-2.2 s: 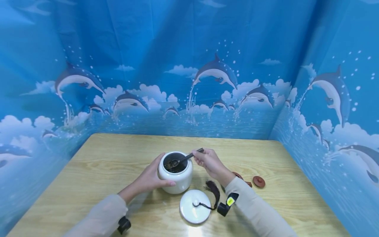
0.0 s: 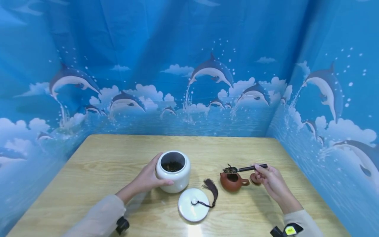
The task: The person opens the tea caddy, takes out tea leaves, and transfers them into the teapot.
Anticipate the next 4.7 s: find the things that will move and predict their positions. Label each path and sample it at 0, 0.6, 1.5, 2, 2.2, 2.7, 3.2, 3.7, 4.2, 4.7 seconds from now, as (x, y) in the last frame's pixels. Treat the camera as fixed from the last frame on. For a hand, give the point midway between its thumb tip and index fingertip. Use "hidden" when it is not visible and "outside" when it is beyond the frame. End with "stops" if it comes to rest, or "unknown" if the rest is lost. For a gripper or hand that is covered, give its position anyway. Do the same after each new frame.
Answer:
dark tea scoop: (246, 169) (251, 172) (250, 168) (240, 158) (233, 155) (215, 151) (195, 152) (181, 155) stops
right hand: (253, 166) (258, 169) (255, 163) (247, 154) (240, 151) (222, 146) (201, 146) (182, 152) (176, 158) (178, 159)

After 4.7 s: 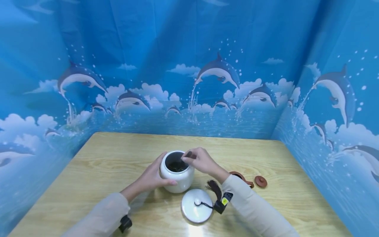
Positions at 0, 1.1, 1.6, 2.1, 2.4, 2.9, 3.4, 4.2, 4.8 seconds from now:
dark tea scoop: (184, 157) (188, 158) (190, 157) (191, 155) (192, 154) (196, 152) (204, 149) (219, 151) (242, 155)
right hand: (182, 159) (189, 156) (193, 152) (196, 150) (197, 149) (202, 148) (211, 145) (226, 146) (249, 151)

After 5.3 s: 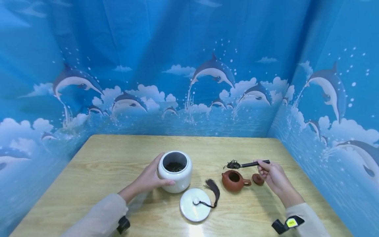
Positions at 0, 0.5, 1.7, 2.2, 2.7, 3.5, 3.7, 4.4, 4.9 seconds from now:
dark tea scoop: (249, 165) (253, 171) (254, 171) (248, 170) (245, 167) (257, 168) (256, 168) (255, 170) (248, 161)
right hand: (256, 160) (261, 166) (259, 166) (250, 165) (248, 162) (260, 161) (260, 161) (258, 162) (254, 155)

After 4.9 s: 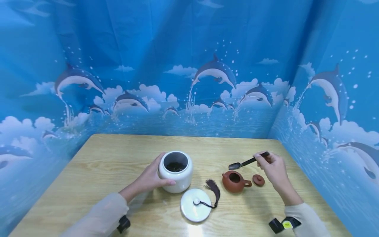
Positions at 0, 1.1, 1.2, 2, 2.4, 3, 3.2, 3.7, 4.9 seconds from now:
dark tea scoop: (249, 161) (211, 154) (206, 154) (183, 156) (183, 158) (185, 159) (185, 158) (186, 160) (191, 155)
right hand: (254, 155) (217, 148) (212, 148) (185, 153) (182, 158) (183, 159) (184, 160) (186, 159) (195, 150)

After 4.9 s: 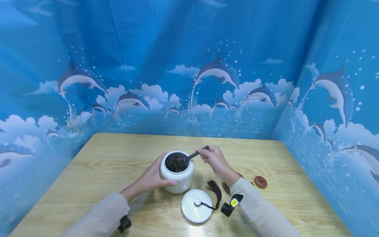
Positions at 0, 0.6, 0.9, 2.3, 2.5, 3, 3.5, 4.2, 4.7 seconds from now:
dark tea scoop: (192, 155) (192, 155) (192, 155) (204, 148) (208, 148) (222, 149) (239, 154) (256, 168) (257, 174)
right hand: (197, 151) (196, 149) (196, 149) (210, 142) (215, 142) (229, 143) (247, 149) (263, 163) (264, 168)

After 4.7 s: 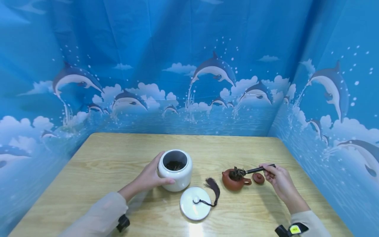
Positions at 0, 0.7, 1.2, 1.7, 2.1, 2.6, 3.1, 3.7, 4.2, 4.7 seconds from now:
dark tea scoop: (254, 170) (251, 170) (246, 168) (246, 167) (246, 169) (251, 165) (245, 157) (236, 157) (234, 158) (232, 159)
right hand: (261, 165) (255, 163) (249, 162) (249, 163) (249, 163) (256, 158) (252, 153) (243, 154) (241, 155) (241, 157)

